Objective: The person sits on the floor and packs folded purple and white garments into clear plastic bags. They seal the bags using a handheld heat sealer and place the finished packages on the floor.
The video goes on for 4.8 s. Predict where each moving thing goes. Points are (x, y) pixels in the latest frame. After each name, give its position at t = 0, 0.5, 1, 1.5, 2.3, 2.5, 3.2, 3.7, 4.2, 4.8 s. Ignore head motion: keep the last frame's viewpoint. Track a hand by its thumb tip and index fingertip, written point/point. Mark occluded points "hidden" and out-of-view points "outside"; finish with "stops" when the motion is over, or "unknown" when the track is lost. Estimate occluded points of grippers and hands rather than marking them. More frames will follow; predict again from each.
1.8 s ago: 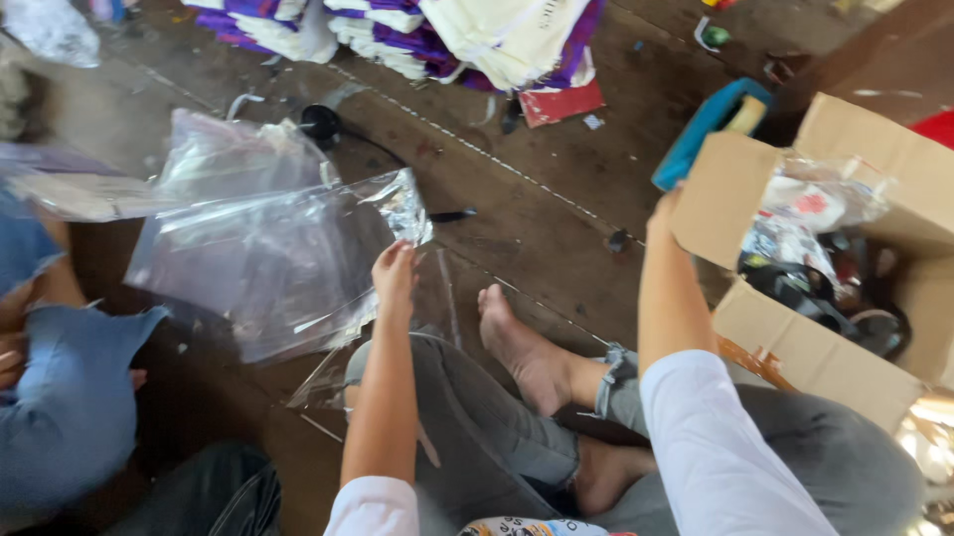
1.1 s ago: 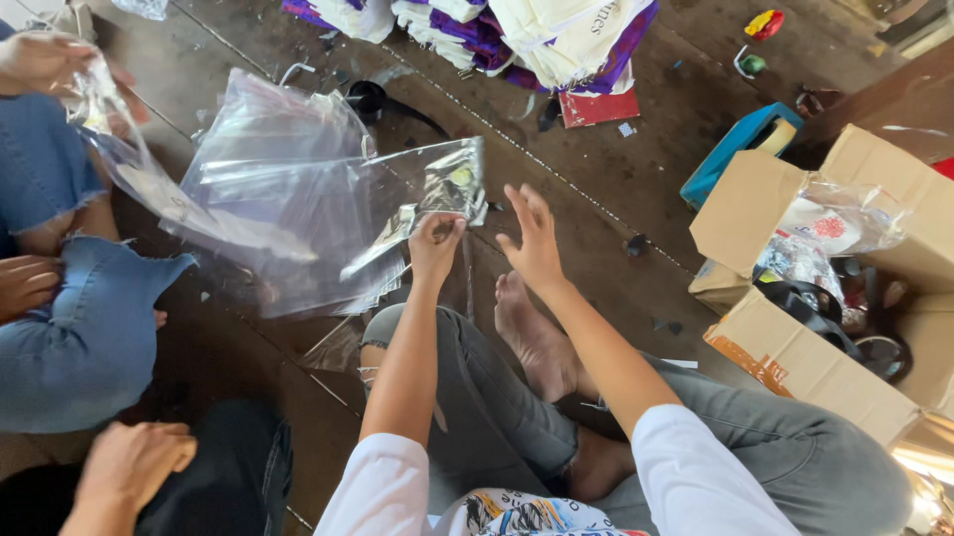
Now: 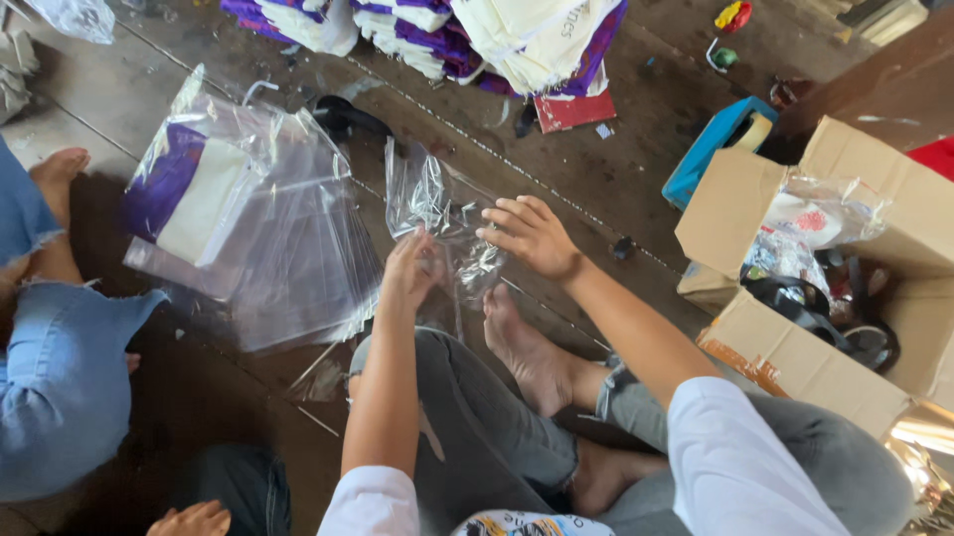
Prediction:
clear plastic bag: (443, 220) (427, 202) (431, 203) (418, 198) (413, 224) (430, 223) (512, 167) (466, 215) (448, 249) (481, 232)
folded purple and white garment: hidden (525, 1) (520, 4) (560, 143) (627, 376) (627, 388) (619, 402) stops
left hand: (427, 229)/(428, 229) (423, 218)/(420, 217) (428, 216)/(426, 216) (419, 220)/(415, 213) (411, 239)/(420, 242) (430, 254)/(441, 261) (436, 264)/(438, 240) (442, 243)/(442, 256) (445, 246)/(432, 264) (444, 249)/(440, 245)
right hand: (494, 240)/(480, 233) (571, 57)/(571, 16) (563, 48)/(568, 18) unknown

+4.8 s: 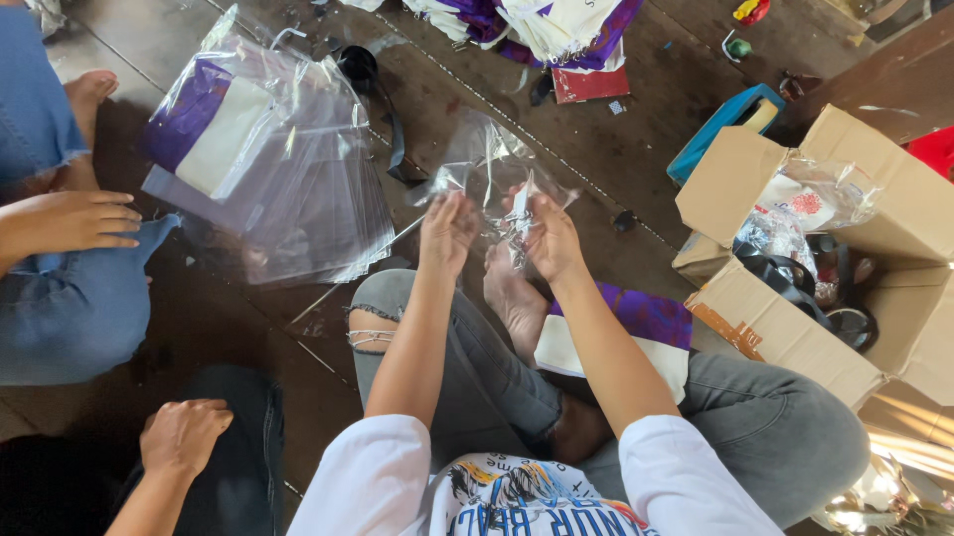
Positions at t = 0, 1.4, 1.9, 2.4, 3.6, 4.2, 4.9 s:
clear plastic bag: (495, 179) (452, 204) (452, 204) (443, 210) (477, 175) (523, 151) (536, 183)
folded purple and white garment: (619, 342) (619, 342) (599, 307) (570, 312) (559, 277) (607, 243) (575, 290)
left hand: (459, 193)/(454, 191) (430, 192)/(434, 193) (427, 194)/(432, 193) (418, 197)/(422, 197) (452, 214)/(543, 187) (555, 249)/(542, 209) (477, 257)/(545, 245)
right hand: (533, 191)/(524, 188) (565, 268)/(553, 258) (597, 279)/(600, 269) (585, 356)/(585, 313) (575, 342)/(564, 267) (610, 308)/(610, 243) (604, 288)/(593, 240)

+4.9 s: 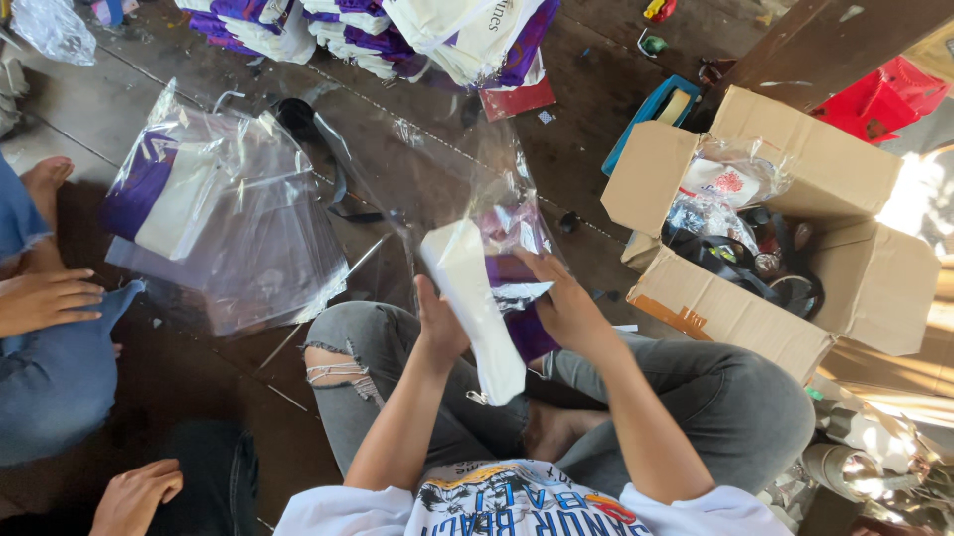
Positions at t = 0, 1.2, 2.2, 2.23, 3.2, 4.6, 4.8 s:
clear plastic bag: (455, 201) (504, 268) (508, 264) (512, 255) (496, 256) (480, 288) (478, 261)
folded purple and white garment: (489, 298) (512, 298) (509, 251) (513, 244) (497, 238) (478, 263) (478, 237)
left hand: (415, 279)/(482, 257) (497, 323)/(437, 277) (442, 260)/(452, 233) (442, 250)/(452, 221) (441, 309)/(446, 303) (464, 282)/(439, 242) (451, 265)/(452, 229)
right hand: (531, 291)/(513, 247) (556, 299)/(562, 290) (573, 262)/(581, 228) (579, 254)/(588, 219) (543, 332)/(542, 313) (503, 297)/(528, 268) (516, 279)/(524, 238)

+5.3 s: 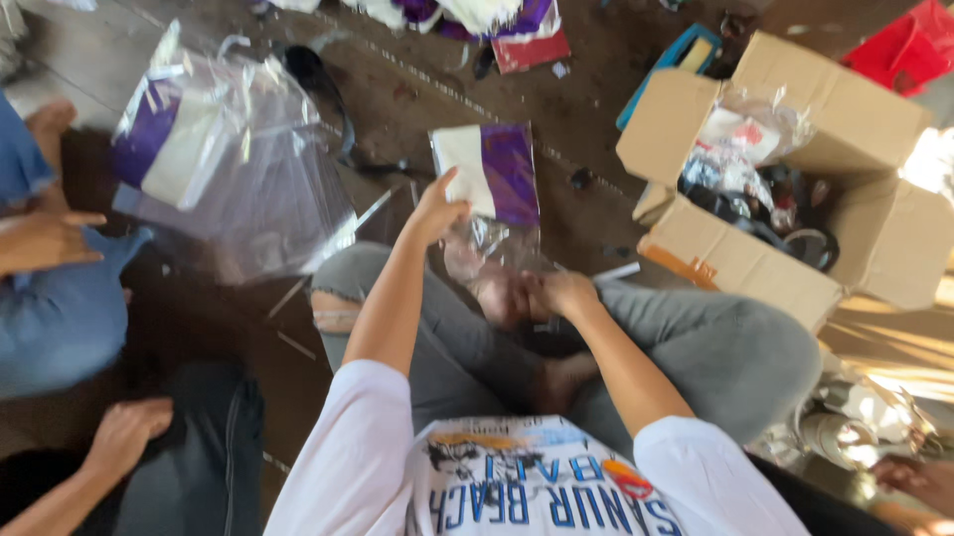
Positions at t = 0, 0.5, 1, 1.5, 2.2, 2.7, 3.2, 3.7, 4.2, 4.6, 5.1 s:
clear plastic bag: (489, 194) (530, 121) (500, 202) stops
folded purple and white garment: (484, 173) (525, 79) (494, 177) (493, 169) (486, 171) (496, 176) stops
open cardboard box: (775, 179) (775, 179) (775, 179) (775, 179) (780, 164) (863, 260) outside stops
blue tape dispenser: (672, 69) (672, 69) (672, 69) (672, 69) (672, 69) (672, 69) (672, 69) (654, 75) outside outside outside
left hand: (473, 211)/(458, 172) (501, 129)/(495, 89) (475, 242)/(475, 198) (485, 208)/(477, 168) (477, 208)/(457, 168) (475, 229)/(455, 186) (437, 135)/(426, 122) (655, 154)/(610, 98) (679, 60)/(647, 16) (670, 27)/(648, 4) (407, 125)/(370, 144)
right hand: (524, 271)/(542, 289) (492, 333)/(510, 330) (504, 320)/(520, 323) (485, 200)/(488, 172) (744, 269)/(770, 260) (809, 333)/(808, 339) (724, 181)/(721, 165) (719, 178)/(716, 153) (749, 184)/(747, 151) (715, 175)/(718, 146) (651, 42)/(643, 15)

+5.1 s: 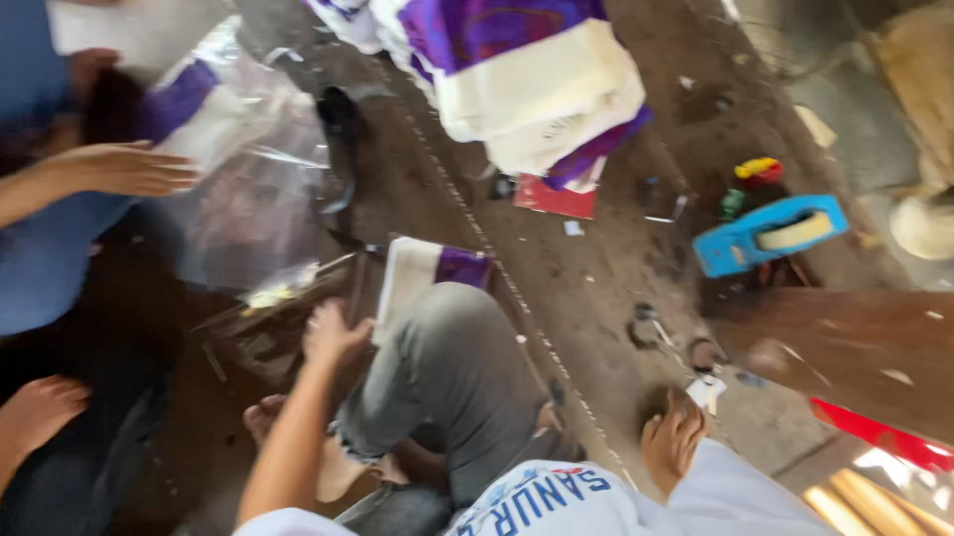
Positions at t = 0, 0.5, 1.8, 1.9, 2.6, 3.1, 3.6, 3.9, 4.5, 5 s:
clear plastic bag: (425, 278) (388, 357) outside outside outside outside outside outside outside outside
folded purple and white garment: (429, 274) (398, 354) outside outside outside outside outside outside outside outside
left hand: (377, 316)/(342, 299) (335, 384)/(334, 368) outside outside outside outside outside outside outside outside
right hand: (649, 405)/(662, 378) (508, 358)/(485, 337) (502, 344)/(484, 328) (471, 327)/(472, 317) outside/(364, 534) (449, 532)/(455, 499) outside outside outside outside

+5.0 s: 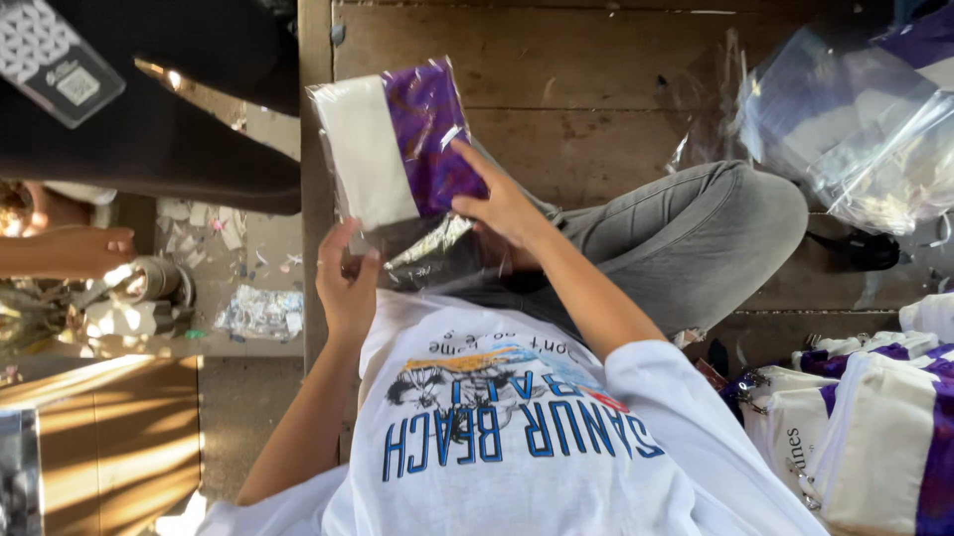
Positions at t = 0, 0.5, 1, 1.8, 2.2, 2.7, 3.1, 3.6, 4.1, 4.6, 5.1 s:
clear plastic bag: (405, 171) (419, 187) (387, 156) (392, 170) (398, 189) (382, 188) (393, 193) (387, 178) (388, 177) (381, 177) (391, 174)
folded purple and white garment: (398, 144) (414, 164) (375, 133) (389, 166) (398, 187) (381, 186) (384, 173) (386, 175) (388, 174) (380, 171) (390, 171)
left hand: (369, 253)/(354, 222) (369, 278)/(376, 245) (377, 254)/(387, 241) (352, 251)/(358, 241) (342, 240)/(351, 243) (375, 262)/(370, 257) (382, 260)/(375, 266) (394, 264)/(385, 264) (411, 260)/(395, 266) (408, 258)/(397, 267) (419, 259)/(405, 265)
right hand: (451, 202)/(458, 139) (493, 235)/(490, 190) (486, 199)/(444, 157) (462, 198)/(454, 208) (471, 189)/(469, 208) (392, 225)/(393, 225) (387, 269)/(387, 267) (394, 272)/(403, 271) (410, 264)/(420, 272) (413, 254)/(408, 252) (419, 262)/(415, 270)

